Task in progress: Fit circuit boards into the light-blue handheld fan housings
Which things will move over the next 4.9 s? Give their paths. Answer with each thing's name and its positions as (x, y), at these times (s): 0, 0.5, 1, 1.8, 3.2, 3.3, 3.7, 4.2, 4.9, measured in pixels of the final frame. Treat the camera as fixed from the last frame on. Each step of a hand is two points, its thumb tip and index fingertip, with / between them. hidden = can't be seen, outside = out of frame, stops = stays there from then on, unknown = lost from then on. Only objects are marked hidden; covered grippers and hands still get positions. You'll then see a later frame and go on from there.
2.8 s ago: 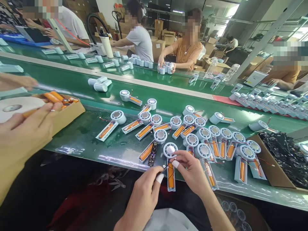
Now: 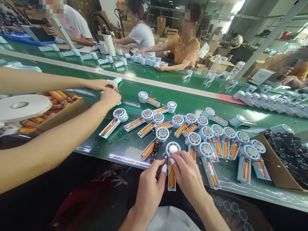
black circuit board: (162, 167) (159, 167) (175, 180) hidden (160, 164) (159, 165) (169, 172) (186, 184) (181, 178)
left hand: (163, 168)/(167, 163) (163, 167)/(170, 165) (167, 194)/(178, 184) (156, 173)/(169, 159) (156, 170)/(166, 162) (156, 170)/(165, 164) (162, 170)/(171, 163) (178, 170)/(177, 166) (169, 165)/(171, 161)
right hand: (175, 160)/(168, 158) (174, 161)/(169, 161) (179, 164)/(165, 168) (174, 156)/(172, 155) (169, 161)/(161, 158) (170, 162)/(162, 162) (169, 161)/(165, 163) (176, 167)/(175, 170) (181, 163)/(178, 161)

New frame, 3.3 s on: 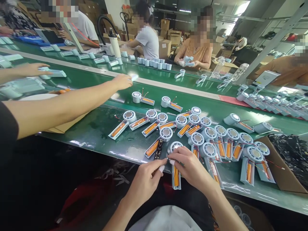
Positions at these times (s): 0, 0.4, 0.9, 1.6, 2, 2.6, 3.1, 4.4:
light-blue fan housing: (176, 163) (174, 163) (178, 165) (173, 163) (169, 156) (174, 160) (177, 157) (180, 153)
black circuit board: (164, 163) (173, 169) (190, 180) (185, 175) (189, 163) (179, 168) (182, 163) (181, 159)
left hand: (161, 167)/(169, 161) (167, 167)/(176, 161) (182, 167)/(181, 164) (173, 163)/(175, 159) (169, 157)/(171, 154) (170, 156)/(177, 157) (176, 158)/(179, 154) (160, 149)/(161, 140)
right hand: (174, 160)/(167, 160) (174, 159)/(169, 161) (180, 165)/(180, 168) (186, 161)/(183, 159) (183, 161)/(183, 157) (176, 163)/(183, 183) (182, 165)/(180, 170) (182, 172)/(188, 156)

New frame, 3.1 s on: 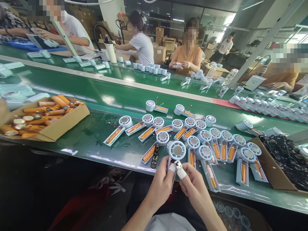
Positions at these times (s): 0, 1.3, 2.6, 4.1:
light-blue fan housing: (174, 162) (178, 158) (177, 158) (180, 160)
light-blue fan housing: (156, 146) (161, 146) (158, 154) (161, 153)
black circuit board: (155, 156) hidden (155, 162) (159, 162)
left hand: (173, 163)/(176, 159) (157, 154)/(158, 146) (154, 166)/(156, 159) (156, 163)/(158, 155)
right hand: (178, 170)/(177, 175) (179, 177)/(184, 160) (176, 178)/(176, 164) (175, 176)/(176, 161)

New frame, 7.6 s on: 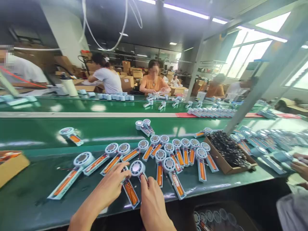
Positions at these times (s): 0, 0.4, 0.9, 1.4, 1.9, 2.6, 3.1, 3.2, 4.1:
light-blue fan housing: (127, 186) (133, 177) (130, 178) (130, 178) (129, 182) (130, 182) (130, 190) stops
black circuit board: hidden hidden hidden (135, 187) (113, 192) (111, 191) (117, 197) (118, 198) (116, 199)
left hand: (121, 182)/(133, 178) (133, 173)/(137, 170) (122, 178)/(124, 173) (133, 205)/(131, 184) (120, 185)/(125, 184) (122, 183)/(126, 183) unknown
right hand: (151, 200)/(143, 176) (209, 147)/(207, 145) (215, 129)/(217, 130) (130, 189)/(132, 195) (128, 183)/(118, 183) (129, 186)/(119, 185) (129, 191)/(122, 195) (129, 191)/(124, 195) (128, 192)/(120, 193)

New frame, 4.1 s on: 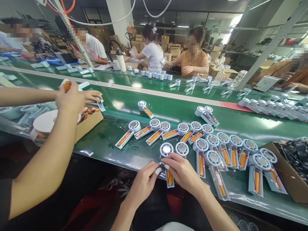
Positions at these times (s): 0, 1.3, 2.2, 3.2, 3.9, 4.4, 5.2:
black circuit board: (158, 166) (153, 168) (152, 168) (153, 165) (154, 164) stops
left hand: (159, 168)/(164, 171) (154, 168)/(158, 162) (154, 169)/(158, 162) (148, 174)/(160, 161) (149, 174)/(163, 165) (153, 168)/(157, 161) (156, 166)/(159, 160)
right hand: (168, 164)/(161, 162) (165, 160)/(159, 160) (163, 162)/(159, 164) (171, 165)/(164, 165) (160, 160)/(158, 159) (163, 162)/(156, 162) (164, 160)/(158, 160)

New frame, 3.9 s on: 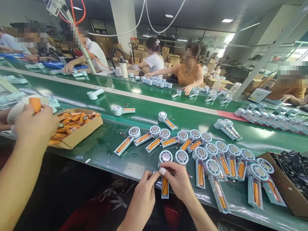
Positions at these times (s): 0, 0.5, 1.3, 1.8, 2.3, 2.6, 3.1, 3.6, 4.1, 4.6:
light-blue fan housing: (166, 171) (166, 172) (166, 172) (164, 168) (166, 167) (166, 169) (165, 170) (165, 170) (161, 172) (159, 168)
black circuit board: (155, 173) (156, 173) (156, 171) (156, 169) (158, 169) (158, 170) (157, 172) (175, 187) (180, 185) (167, 183)
left hand: (150, 184)/(163, 174) (154, 178)/(158, 170) (157, 175)/(160, 169) (158, 173)/(156, 168) (160, 172)/(159, 167) (158, 173)/(160, 169) (157, 174)/(160, 169) (158, 174)/(161, 169) (164, 171)/(166, 166) (159, 169)/(161, 167)
right hand: (161, 168)/(159, 168) (164, 170)/(157, 171) (165, 168)/(159, 169) (163, 168)/(158, 165) (163, 169)/(157, 165) (164, 169)/(158, 165) (164, 161)/(163, 170) (162, 168)/(161, 171) (169, 173)/(167, 167) (166, 186)/(171, 192)

